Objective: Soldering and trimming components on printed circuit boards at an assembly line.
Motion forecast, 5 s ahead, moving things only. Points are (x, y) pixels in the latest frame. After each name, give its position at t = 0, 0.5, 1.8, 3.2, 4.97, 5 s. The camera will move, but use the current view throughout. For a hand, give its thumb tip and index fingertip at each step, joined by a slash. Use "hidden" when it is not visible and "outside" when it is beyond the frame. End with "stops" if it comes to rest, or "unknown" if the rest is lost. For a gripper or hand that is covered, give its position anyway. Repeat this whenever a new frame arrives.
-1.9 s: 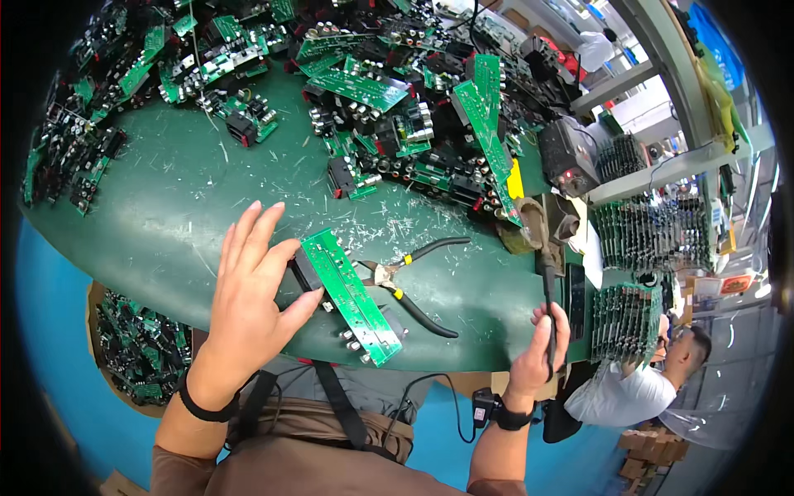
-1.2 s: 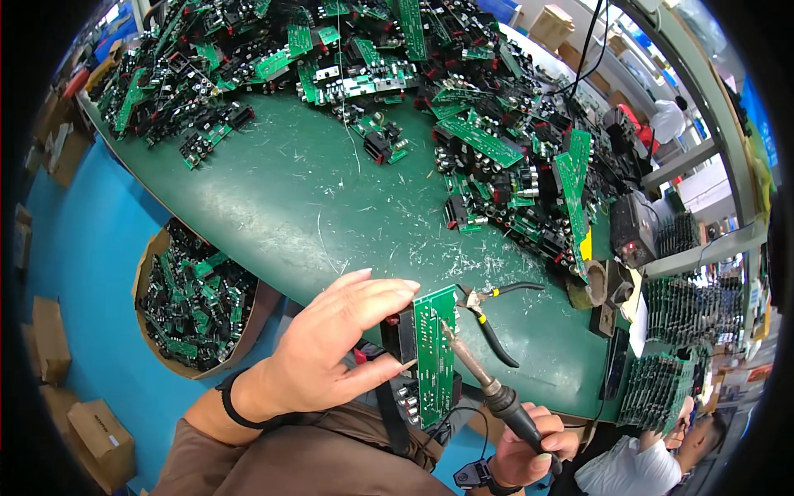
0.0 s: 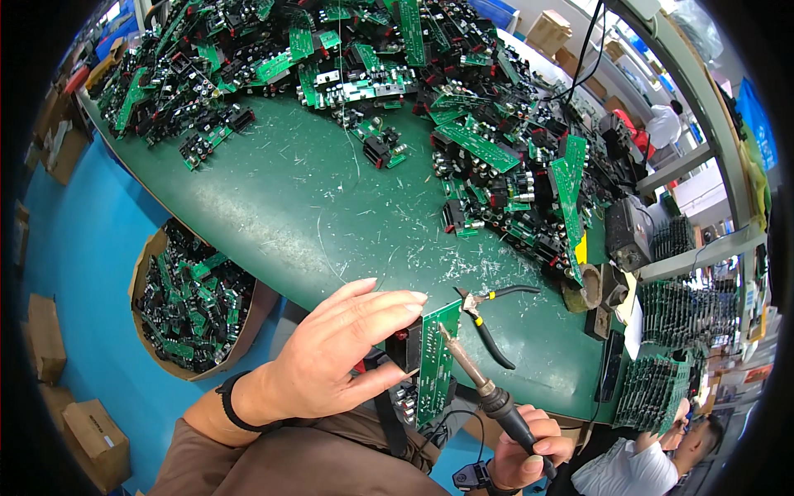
green circuit board with connectors: (433, 363) (369, 345) (335, 294) (366, 311) (443, 393) (442, 392)
soldering iron: (495, 399) (620, 344) (624, 318) stops
black and yellow cutting pliers: (484, 311) (484, 311) (513, 303) (536, 353) (530, 420) (529, 420)
left hand: (397, 372)/(420, 309) (333, 327)/(324, 264) (298, 308)/(244, 235) (330, 328)/(284, 249) (380, 428)/(399, 439) (382, 429)/(402, 440)
right hand: (533, 469)/(539, 445) (608, 407)/(612, 392) (507, 337)/(514, 325) (487, 383)/(504, 339) (458, 384)/(502, 368) (459, 381)/(503, 366)

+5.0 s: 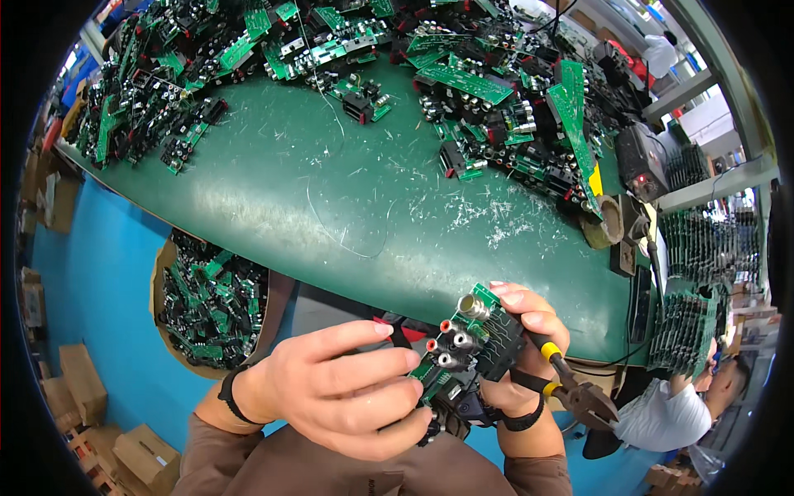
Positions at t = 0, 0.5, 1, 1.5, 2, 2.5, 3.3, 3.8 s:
green circuit board with connectors: (462, 353) (465, 357) (460, 357) (401, 379) (388, 293) (389, 292) (330, 260) (305, 271)
black and yellow cutting pliers: (558, 378) (561, 367) (558, 367) (544, 347) (538, 334) (534, 328) (515, 271) (515, 271)
left hand: (399, 403)/(419, 415) (399, 399)/(440, 422) (397, 397)/(437, 422) (387, 394)/(395, 352) (360, 313)/(380, 267) (360, 299)/(377, 267) (292, 264)/(316, 245) (273, 281)/(289, 254)
right hand: (478, 339)/(523, 318) (483, 336)/(522, 311) (482, 335)/(519, 313) (469, 347)/(503, 302) (476, 367)/(490, 317) (475, 364)/(487, 313) (597, 320)/(608, 283) (559, 313)/(572, 276)

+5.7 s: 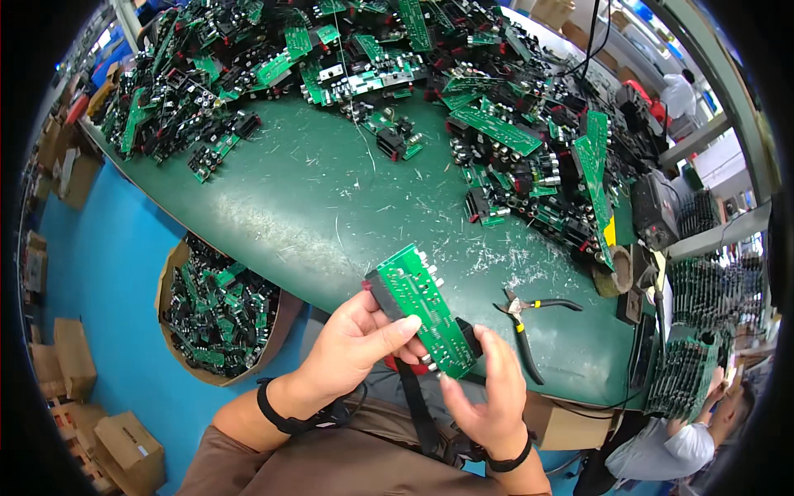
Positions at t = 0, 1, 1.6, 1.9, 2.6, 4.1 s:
green circuit board with connectors: (424, 312) (465, 291) stops
soldering iron: (659, 304) (658, 310) (577, 347) (536, 349) (525, 342) (527, 344)
solder wire: (337, 232) (338, 250) (339, 237) (343, 236) stops
left hand: (409, 321)/(417, 296) (358, 306)/(356, 305) (376, 317)/(378, 304) (382, 327)/(385, 313) (391, 324)/(393, 308) (409, 326)/(410, 311)
right hand: (444, 380)/(480, 333) (672, 346)/(666, 327) (612, 394)/(607, 376) (596, 376)/(583, 365) (575, 371)/(571, 362) (574, 373)/(569, 363)

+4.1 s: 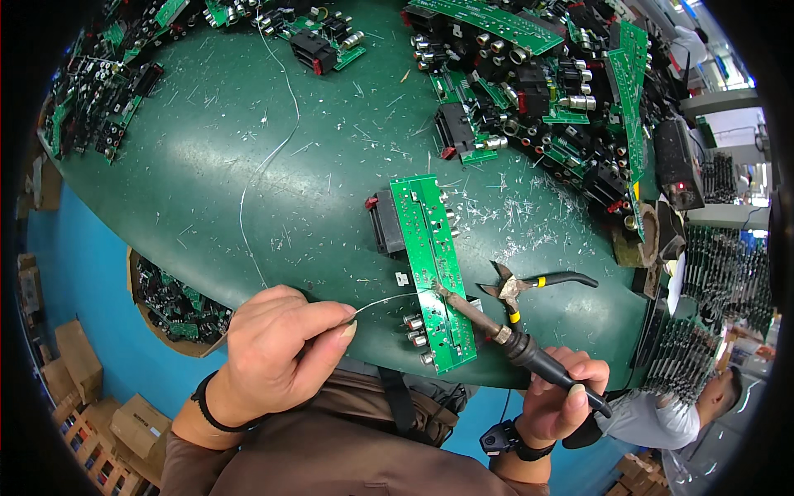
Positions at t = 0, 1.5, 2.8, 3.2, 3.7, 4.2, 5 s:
green circuit board with connectors: (431, 272) (429, 273) (487, 286) (464, 294) (396, 311) (399, 327) (391, 327)
soldering iron: (521, 348) (507, 274) (581, 352) (573, 348) (544, 424) (488, 434) (466, 434)
solder wire: (243, 201) (196, 184) stops
left hand: (348, 327)/(344, 313) (415, 358)/(412, 305) (456, 400)/(411, 337) (436, 388)/(401, 321) (347, 383)/(331, 328) (332, 393)/(326, 333) (336, 383)/(330, 334)
right hand: (580, 392)/(575, 371) (430, 354)/(478, 351) (426, 422)/(529, 425) (397, 415)/(507, 442) outside/(527, 494) outside/(518, 487) outside/(504, 485)

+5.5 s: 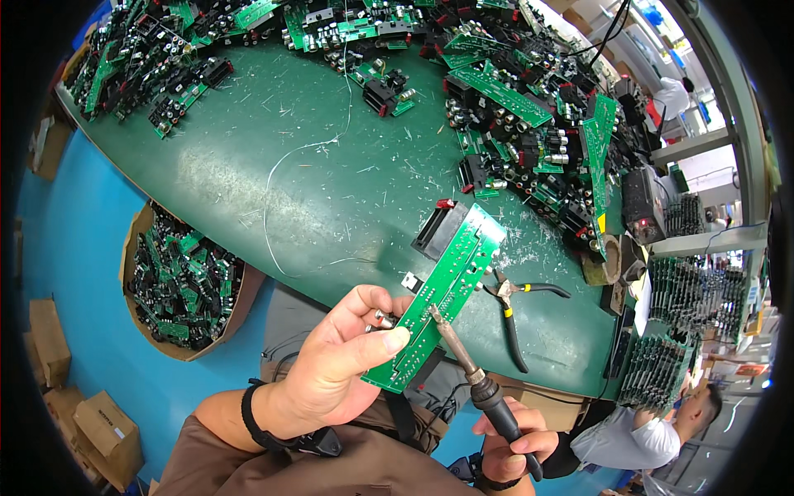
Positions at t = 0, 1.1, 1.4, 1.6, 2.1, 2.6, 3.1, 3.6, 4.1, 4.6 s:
green circuit board with connectors: (437, 295) (436, 294) (435, 293) (434, 294) (436, 295) (434, 296) (434, 296) (435, 295) (433, 294) (423, 282)

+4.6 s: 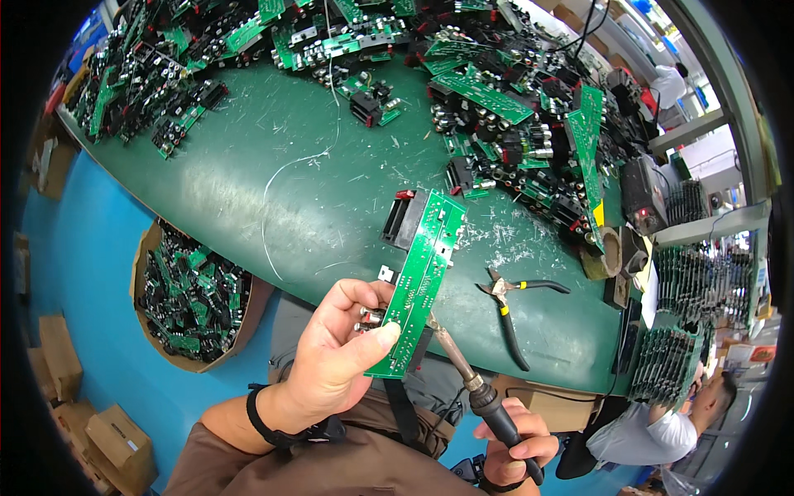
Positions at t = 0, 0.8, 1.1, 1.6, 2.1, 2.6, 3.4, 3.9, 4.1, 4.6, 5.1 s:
green circuit board with connectors: (417, 283) (507, 200) (535, 208) (538, 202) (538, 208) (527, 207) (529, 213) (513, 219) (507, 233) (440, 266) (436, 305)
soldering iron: (484, 398) (613, 358) (530, 401) (515, 398) (511, 400) (508, 405) (513, 408) (521, 406) (570, 386) (613, 310) (657, 301)
left hand: (394, 333)/(379, 302) (442, 333)/(405, 248) (467, 365)/(434, 266) (472, 366)/(431, 265) (473, 370)/(435, 271) (465, 362)/(426, 270) (461, 368)/(424, 273) (450, 365)/(412, 273) (440, 344)/(395, 260) (369, 319)/(371, 276) (355, 328)/(364, 304)
right hand: (516, 471)/(518, 448) (594, 413)/(607, 400) (530, 463)/(545, 450) (521, 484)/(542, 446) (520, 486)/(538, 451) (519, 488)/(538, 453) (523, 491)/(544, 454) (535, 486)/(548, 444) (576, 442)/(578, 433) (598, 336)/(612, 324) (667, 316)/(661, 308)

